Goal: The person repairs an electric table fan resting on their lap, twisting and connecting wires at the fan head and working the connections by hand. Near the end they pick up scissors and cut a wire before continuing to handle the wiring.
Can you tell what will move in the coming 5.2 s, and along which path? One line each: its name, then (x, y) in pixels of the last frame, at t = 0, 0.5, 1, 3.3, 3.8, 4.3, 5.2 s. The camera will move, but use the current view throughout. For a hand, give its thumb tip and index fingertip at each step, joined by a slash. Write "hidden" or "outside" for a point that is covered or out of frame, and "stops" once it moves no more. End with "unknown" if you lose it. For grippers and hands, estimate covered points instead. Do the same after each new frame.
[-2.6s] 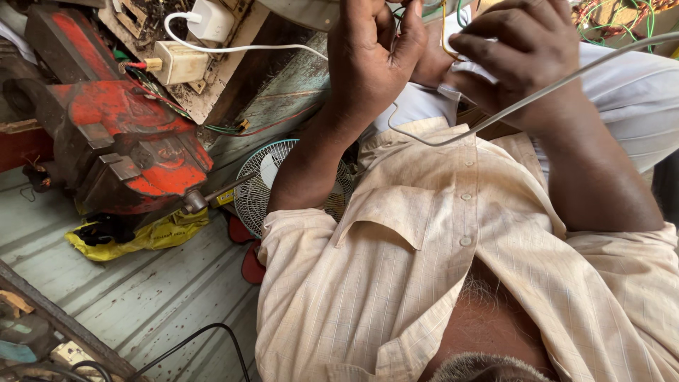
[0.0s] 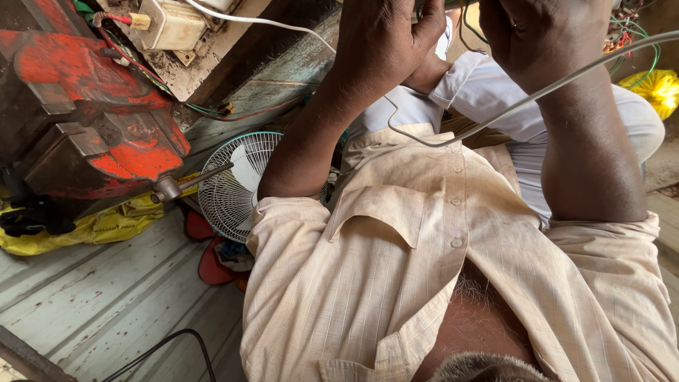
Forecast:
black fan cable with coloured wire ends: (463, 15) (462, 16) (462, 18) (443, 32) (447, 36) (456, 3) outside
right hand: (507, 3)/(506, 11) (489, 44)/(499, 26) (476, 61)/(474, 45) (490, 24)/(490, 16) (495, 21)/(497, 17) (480, 20)/(479, 1) (458, 1)/outside

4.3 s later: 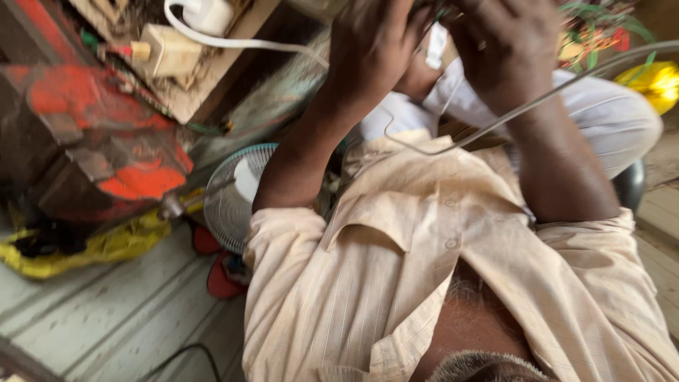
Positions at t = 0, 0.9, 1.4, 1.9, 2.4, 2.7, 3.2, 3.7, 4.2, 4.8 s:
black fan cable with coloured wire ends: (437, 15) outside (429, 11) (427, 13) (425, 18) (428, 20) (435, 17) (433, 17) (420, 17) (417, 19)
left hand: (424, 12)/outside (421, 1)/outside (418, 16)/outside (410, 12)/outside (395, 34)/(396, 22) (398, 43)/(395, 36) (411, 69)/(410, 48) (415, 53)/(406, 43) (401, 10)/outside (394, 15)/outside
right hand: (462, 30)/(458, 12) (440, 13)/outside (442, 16)/(447, 5) (438, 21)/(447, 8) (443, 67)/(455, 55) (436, 81)/(454, 66) (433, 57)/(452, 38) (432, 86)/(431, 72) (445, 91)/(449, 81) (461, 99)/(470, 84)

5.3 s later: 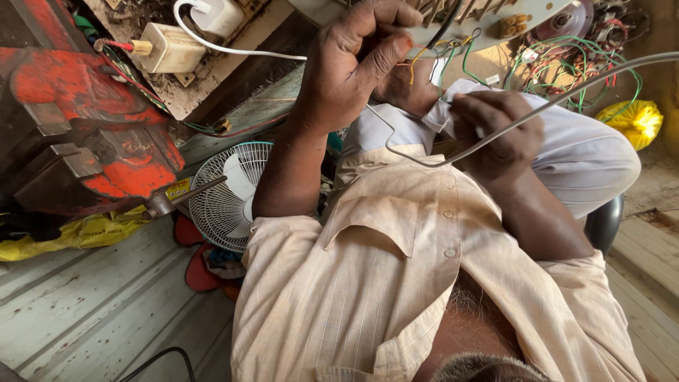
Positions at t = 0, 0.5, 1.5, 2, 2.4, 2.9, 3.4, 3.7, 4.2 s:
black fan cable with coloured wire ends: (430, 48) (431, 38) (445, 27) (451, 34) (451, 27) (450, 33) (445, 30) (441, 31) (427, 33)
left hand: (405, 41)/(410, 21) (401, 29)/(396, 34) (445, 24)/(425, 37) (450, 17)/(423, 32) (457, 18)/(427, 32) (457, 22)/(430, 40) (452, 33)/(417, 41) (436, 32)/(407, 38) (425, 39)/(408, 33)
right hand: (456, 106)/(461, 97) (497, 78)/(502, 75) (480, 71)/(479, 67) (448, 131)/(496, 93) (435, 88)/(444, 79) (425, 116)/(428, 106) (417, 122)/(429, 110) (457, 92)/(473, 81) (500, 56)/(513, 40)

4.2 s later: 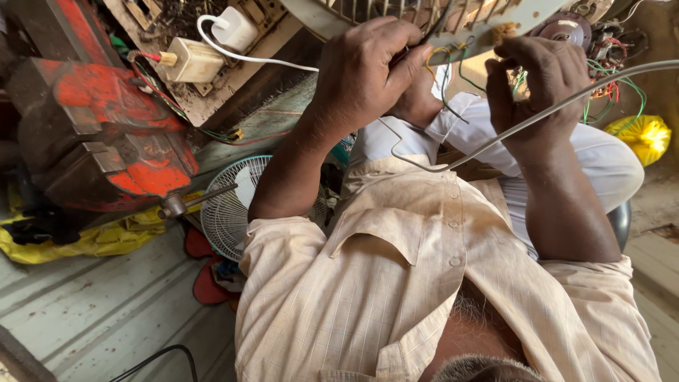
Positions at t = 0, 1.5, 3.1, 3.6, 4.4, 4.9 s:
large metal scissors: hidden hidden hidden hidden outside (611, 131)
left hand: (427, 50)/(412, 45) (427, 51)/(416, 39) (422, 65)/(409, 57) (424, 62)/(413, 48) (421, 58)/(417, 42) (411, 47)/(406, 36)
right hand: (498, 65)/(509, 49) (474, 71)/(474, 60) unknown

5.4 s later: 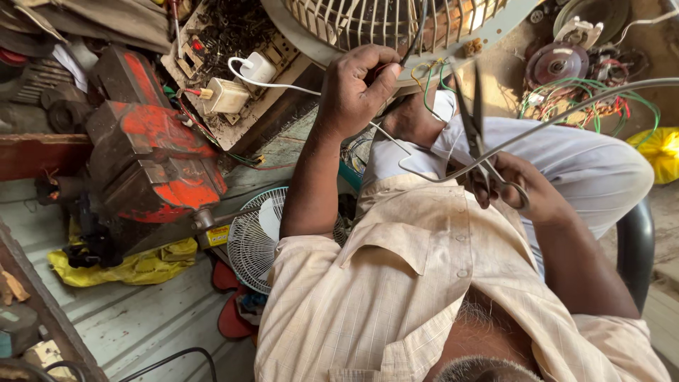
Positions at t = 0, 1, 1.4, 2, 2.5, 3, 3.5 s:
black fan cable with coloured wire ends: (407, 64) (400, 74) stops
large metal scissors: (476, 143) (450, 133) (444, 133) (440, 127) (438, 122) stops
left hand: (397, 67)/(397, 61) (392, 73)/(391, 69) (394, 76)/(392, 72) (397, 81)/(395, 78) stops
right hand: (516, 198)/(479, 179) (488, 178)/(465, 168) (454, 176)/(457, 157) (432, 166)/(448, 151) (430, 163)/(444, 145) (426, 160)/(438, 140) (425, 164)/(447, 154)

